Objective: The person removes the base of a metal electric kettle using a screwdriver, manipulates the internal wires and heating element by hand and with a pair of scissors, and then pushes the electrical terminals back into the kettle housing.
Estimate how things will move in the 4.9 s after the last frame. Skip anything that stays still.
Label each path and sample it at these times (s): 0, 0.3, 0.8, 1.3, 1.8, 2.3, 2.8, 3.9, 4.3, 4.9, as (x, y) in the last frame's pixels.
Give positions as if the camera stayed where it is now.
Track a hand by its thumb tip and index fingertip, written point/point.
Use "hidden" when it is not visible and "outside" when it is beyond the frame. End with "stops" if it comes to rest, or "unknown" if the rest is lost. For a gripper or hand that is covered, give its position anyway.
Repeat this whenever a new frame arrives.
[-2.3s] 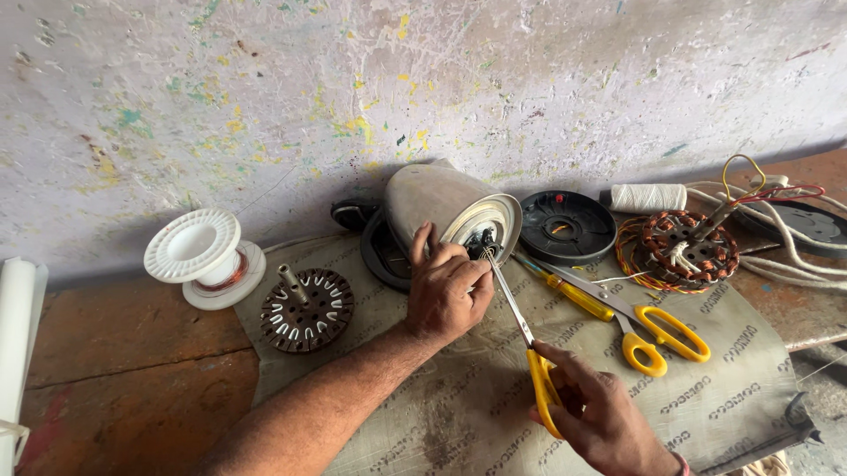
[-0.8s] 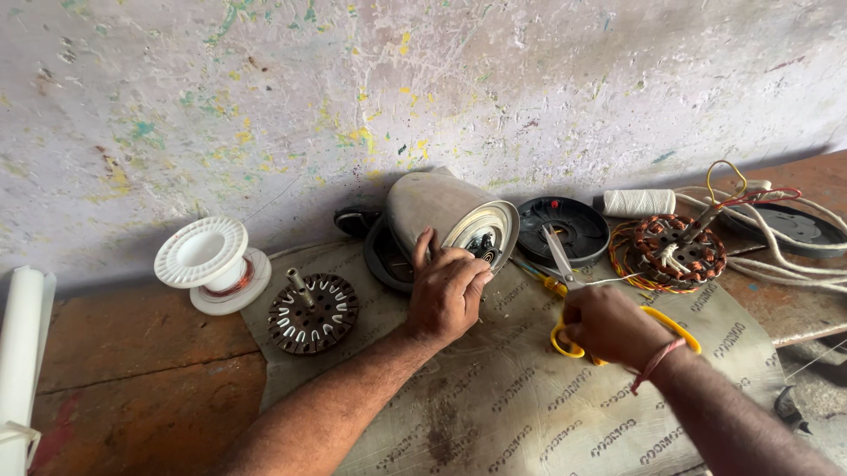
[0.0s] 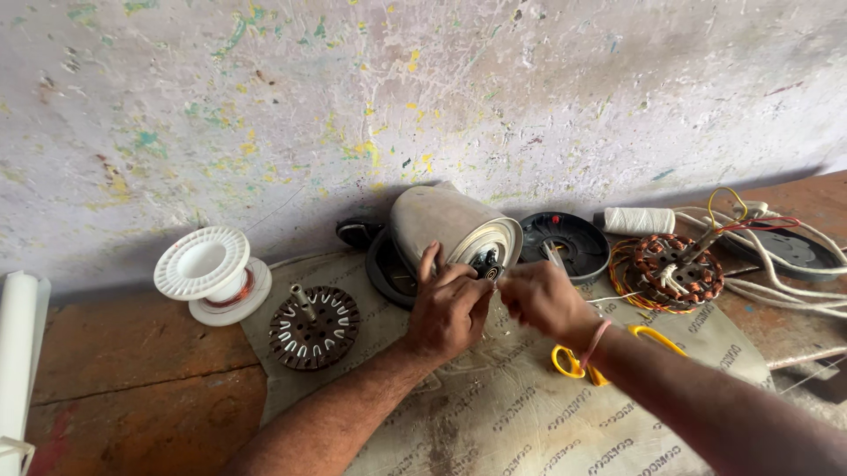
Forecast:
left hand: (486, 293)/(489, 284) (484, 292)/(488, 285) (490, 292)/(489, 285) (484, 296)/(489, 291) (485, 293)/(487, 290) (480, 292)/(489, 271) (463, 262)/(469, 229) stops
right hand: (503, 284)/(511, 300) (530, 281)/(529, 269) (513, 280)/(524, 298) (511, 302)/(506, 288) (518, 297)/(512, 272) (527, 307)/(520, 327) (485, 279)/(493, 277) (486, 283)/(487, 279) stops

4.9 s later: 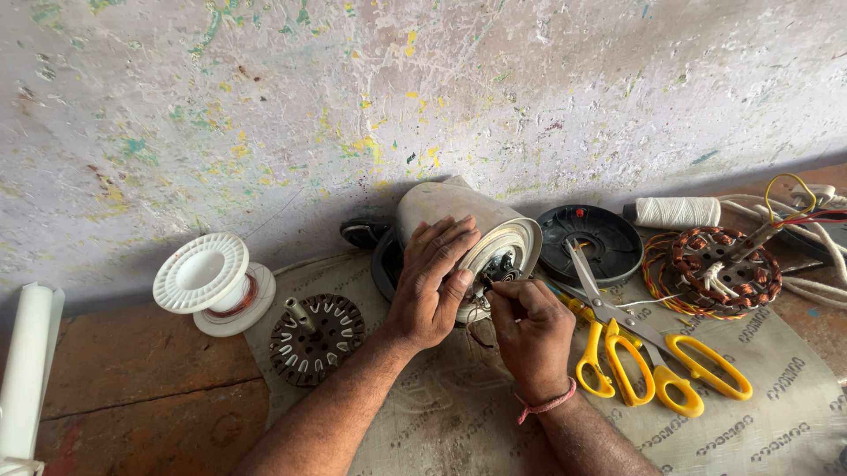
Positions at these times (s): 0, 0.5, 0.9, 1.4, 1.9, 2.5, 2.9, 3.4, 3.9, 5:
metal electric kettle: (463, 235) (463, 235) (464, 235) (472, 240) (475, 238) (475, 240) (475, 240) (473, 242) (474, 242) (481, 245)

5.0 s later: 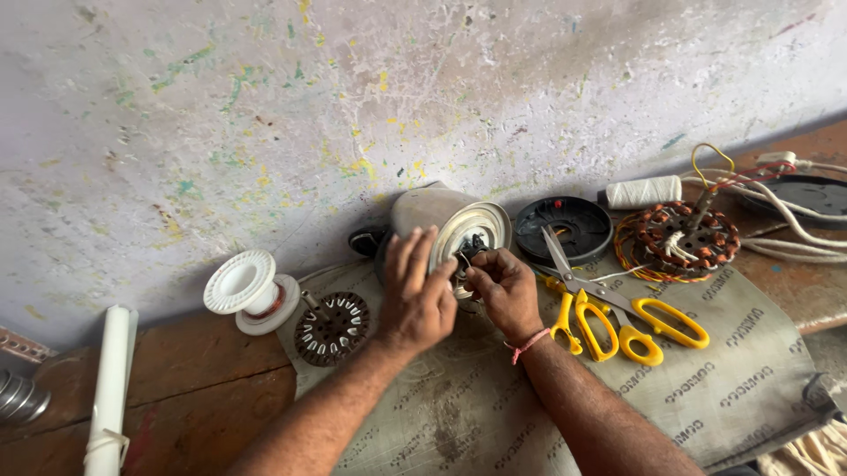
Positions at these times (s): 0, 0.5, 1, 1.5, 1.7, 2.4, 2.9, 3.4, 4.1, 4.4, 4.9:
left hand: (448, 278)/(450, 258) (470, 292)/(454, 254) (454, 278)/(456, 247) (452, 270)/(458, 252) (456, 278)/(458, 251) (457, 273)/(450, 267) (459, 270)/(448, 267) (447, 269)/(447, 263) (450, 263)/(449, 263) stops
right hand: (471, 270)/(474, 267) (471, 271)/(473, 268) (468, 271)/(473, 267) (460, 275)/(471, 275) (471, 270)/(475, 265) (465, 261)/(460, 245) (462, 260)/(461, 249) (457, 262)/(456, 252) (457, 266)/(455, 256) (455, 266)/(455, 257) (463, 261)/(464, 249)

